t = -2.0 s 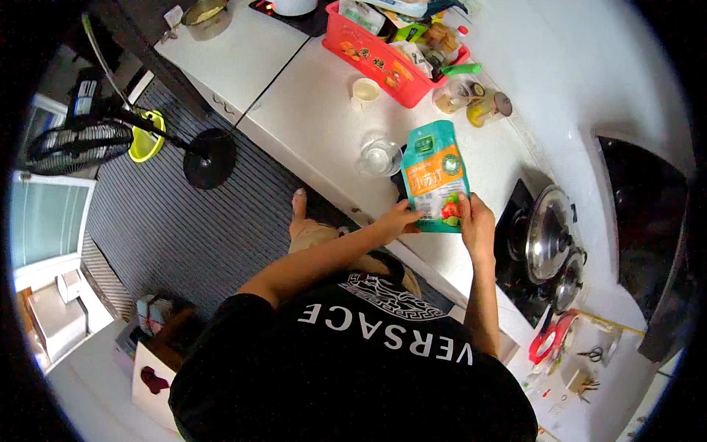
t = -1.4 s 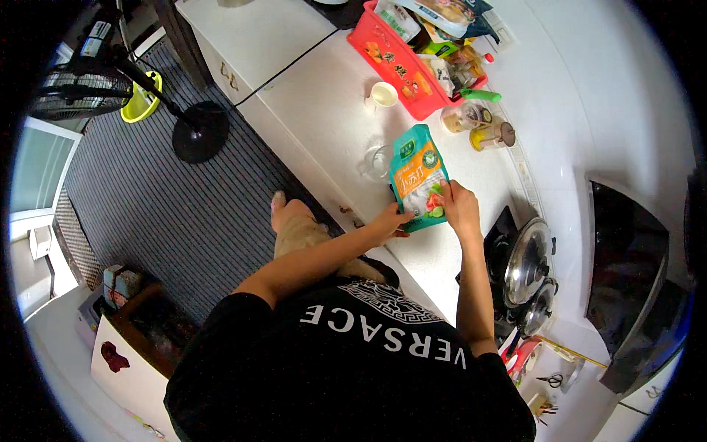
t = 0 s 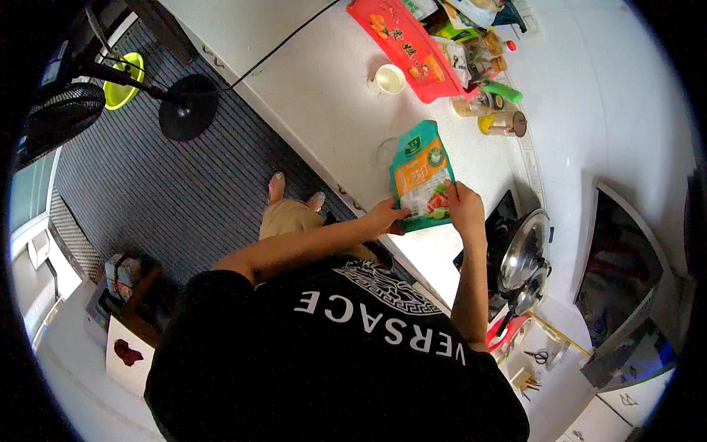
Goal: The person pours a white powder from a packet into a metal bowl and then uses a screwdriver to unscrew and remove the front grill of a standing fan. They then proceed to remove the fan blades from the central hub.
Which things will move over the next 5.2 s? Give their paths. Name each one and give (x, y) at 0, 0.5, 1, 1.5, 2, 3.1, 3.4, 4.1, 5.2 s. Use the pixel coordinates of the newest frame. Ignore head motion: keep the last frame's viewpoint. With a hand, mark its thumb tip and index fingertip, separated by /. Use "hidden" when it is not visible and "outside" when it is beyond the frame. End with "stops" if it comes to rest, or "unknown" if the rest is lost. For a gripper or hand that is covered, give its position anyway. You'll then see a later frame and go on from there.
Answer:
teal and orange baking soda packet: (422, 177) (430, 176) (427, 168) (422, 160) (416, 157) (413, 153) (413, 151) (413, 152) (415, 158)
left hand: (412, 207)/(411, 205) (415, 207)/(418, 207) (386, 168)/(378, 152) (394, 132)/(395, 127) (385, 137)/(387, 132) (381, 135)/(380, 132) (379, 134)/(379, 130) (381, 132)/(384, 126) (389, 120)/(394, 112)
right hand: (447, 183)/(453, 199) (419, 220)/(426, 209) (429, 206)/(429, 205) (443, 191)/(442, 192) (444, 185)/(446, 183) (444, 179)/(447, 174) (443, 180)/(446, 175) (439, 183)/(440, 179) (426, 192)/(424, 186)

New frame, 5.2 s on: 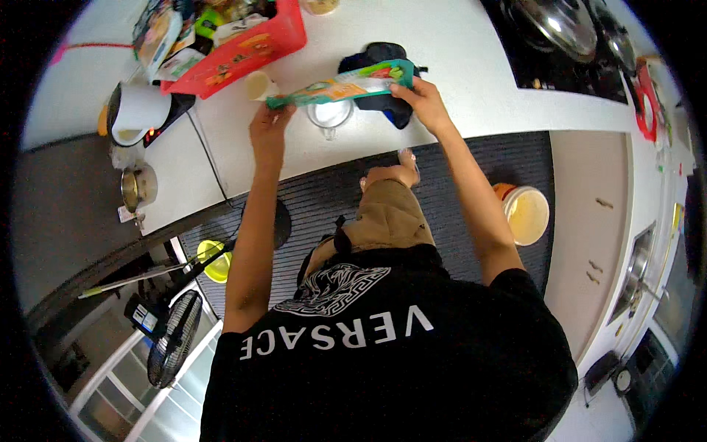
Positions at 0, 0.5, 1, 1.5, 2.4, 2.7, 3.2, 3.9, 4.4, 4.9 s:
teal and orange baking soda packet: (345, 85) (374, 66) (435, 78) (287, 135) (406, 168) (432, 201) (343, 219) (366, 229) (488, 270) (548, 279)
left hand: (290, 104)/(286, 96) (290, 92)/(281, 69) (379, 133)/(376, 103) (296, 158)/(292, 140) (385, 215)/(384, 203) (394, 240)/(392, 232) (291, 256)/(300, 241) (328, 248)/(326, 222) (469, 273)/(475, 253) (542, 279)/(549, 267)
right hand: (393, 86)/(391, 82) (416, 90)/(406, 86) (456, 116)/(440, 110) (491, 195)/(487, 191) (502, 213)/(498, 198) (488, 223)/(490, 197) (389, 218)/(379, 208) (399, 244)/(395, 240) (504, 289)/(502, 280) (545, 300)/(546, 291)

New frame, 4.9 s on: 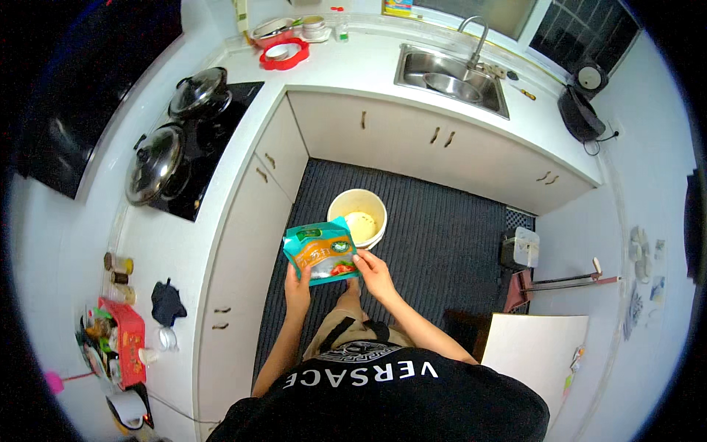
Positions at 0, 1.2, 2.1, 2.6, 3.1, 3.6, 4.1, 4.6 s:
teal and orange baking soda packet: (321, 252) (376, 84) (345, 48) (332, 36) (336, 47) (383, 49) (381, 53) (370, 46)
large stainless steel bowl: (451, 87) (449, 98) (445, 76) (438, 48) (385, 63) (365, 85) (367, 61) (367, 61)
left hand: (309, 263)/(304, 250) (371, 91)/(363, 92) (341, 54)/(338, 55) (327, 43)/(323, 43) (332, 55)/(328, 58) (382, 54)/(391, 52) (383, 59)/(388, 56) (374, 65)/(365, 69)
right hand: (354, 256)/(351, 250) (473, 113)/(476, 119) (467, 85)/(472, 82) (472, 67)/(466, 48) (416, 59)/(418, 63) (403, 74)/(405, 79) (390, 29)/(392, 31) (376, 36)/(386, 41)

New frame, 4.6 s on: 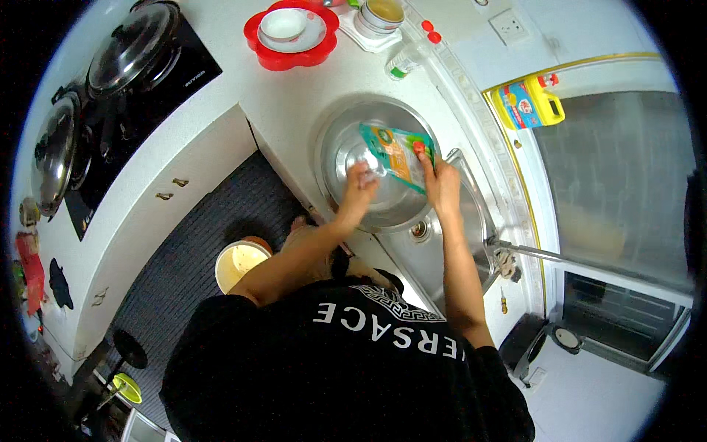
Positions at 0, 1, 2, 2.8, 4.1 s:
teal and orange baking soda packet: (398, 155) (410, 158) (430, 192) (243, 304) hidden
left hand: (377, 179)/(366, 164) (381, 148)/(378, 141) (365, 147)/(351, 146) (227, 259)/(224, 250) (339, 194)/(341, 191)
right hand: (422, 153)/(429, 167) (414, 158)/(420, 156) (456, 259)/(464, 248) (452, 263)/(453, 253) (499, 162)/(498, 152)

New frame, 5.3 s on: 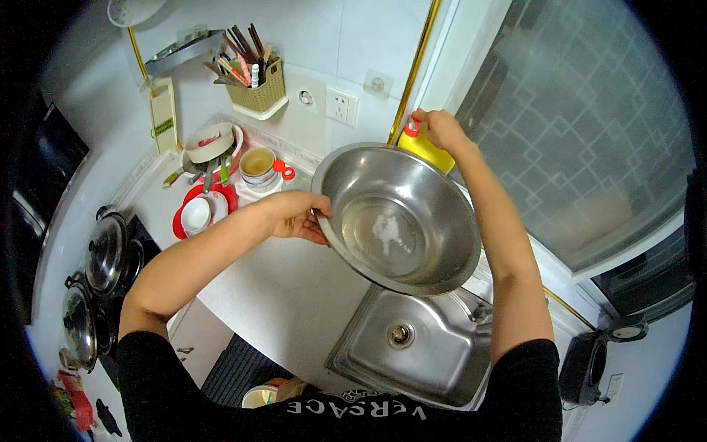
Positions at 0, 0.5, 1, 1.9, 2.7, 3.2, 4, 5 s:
large stainless steel bowl: (395, 219) (401, 224) (348, 299) outside (113, 404) (114, 390) (105, 407) (105, 407)
left hand: (332, 207)/(330, 215) (334, 200)/(334, 204) (299, 304)/(300, 292) outside outside outside unknown
right hand: (426, 123)/(416, 114) (429, 132)/(417, 116) (462, 156)/(460, 133) outside (143, 392)/(142, 388) (146, 377)/(148, 374) outside unknown

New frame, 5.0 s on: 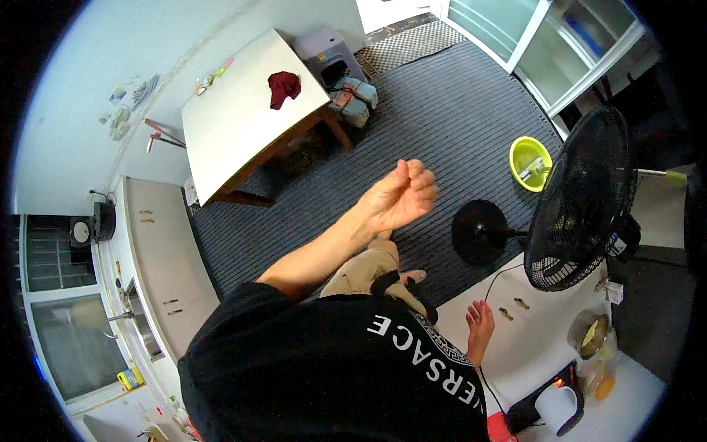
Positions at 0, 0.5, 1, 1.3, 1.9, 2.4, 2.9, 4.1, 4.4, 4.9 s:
left hand: (398, 156)/(409, 172) (365, 88)/(387, 110) (391, 77)/(397, 72) (407, 118)/(416, 115) outside outside (419, 335)/(418, 333) (392, 287)/(399, 284) (294, 332)/(300, 326) (267, 343)/(274, 336)
right hand: (485, 305)/(482, 298) (474, 294)/(473, 291) (408, 283)/(410, 280) (393, 305)/(397, 301) (335, 370)/(340, 368) (299, 368)/(302, 366) (308, 347)/(312, 345) (234, 302)/(235, 303) (199, 283)/(201, 282) (174, 280)/(176, 278)

